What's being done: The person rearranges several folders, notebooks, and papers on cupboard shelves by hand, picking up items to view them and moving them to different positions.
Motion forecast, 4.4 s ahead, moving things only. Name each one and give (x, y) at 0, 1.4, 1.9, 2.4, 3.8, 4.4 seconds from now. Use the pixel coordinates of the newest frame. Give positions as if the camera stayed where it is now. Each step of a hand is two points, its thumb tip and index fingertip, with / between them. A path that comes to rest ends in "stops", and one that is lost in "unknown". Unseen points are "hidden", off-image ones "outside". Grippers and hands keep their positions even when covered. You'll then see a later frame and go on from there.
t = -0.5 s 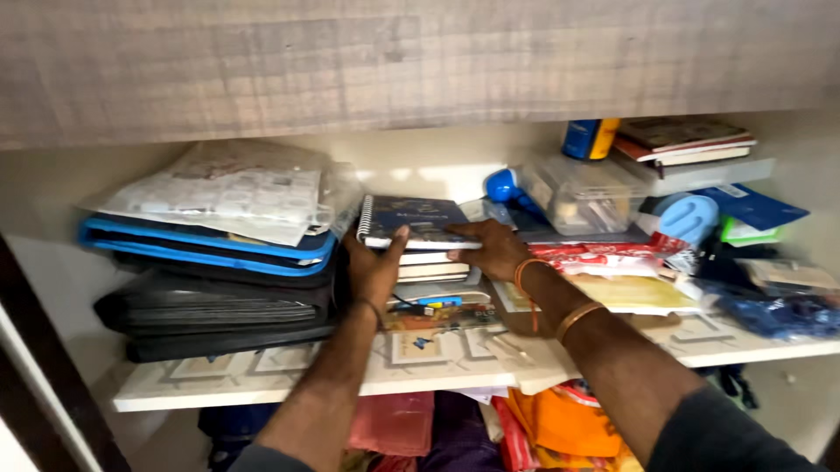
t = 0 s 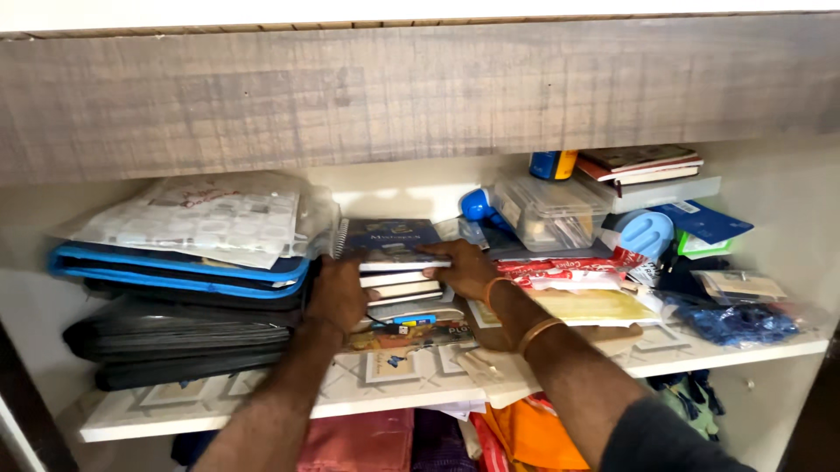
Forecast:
translucent patterned document folder with red writing: (203, 216) (203, 216) (203, 216) (203, 216) (171, 217) (178, 226)
left hand: (376, 297)/(363, 252) (377, 311)/(357, 243) (362, 297)/(355, 244) (372, 308)/(369, 263) (268, 221)/(260, 215) (279, 228)/(259, 223)
right hand: (424, 275)/(418, 247) (415, 295)/(411, 245) (420, 260)/(413, 243) (419, 257)/(413, 238) (314, 216)/(307, 217) (301, 222)/(290, 211)

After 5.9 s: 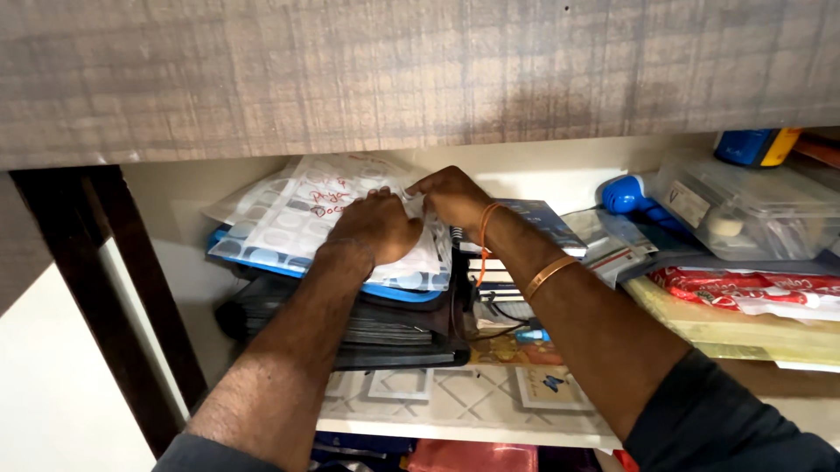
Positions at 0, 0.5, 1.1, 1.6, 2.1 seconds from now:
right hand: (429, 203)/(407, 197) (429, 210)/(408, 204) (425, 202)/(412, 198) (420, 202)/(407, 200) (425, 179)/(406, 204)

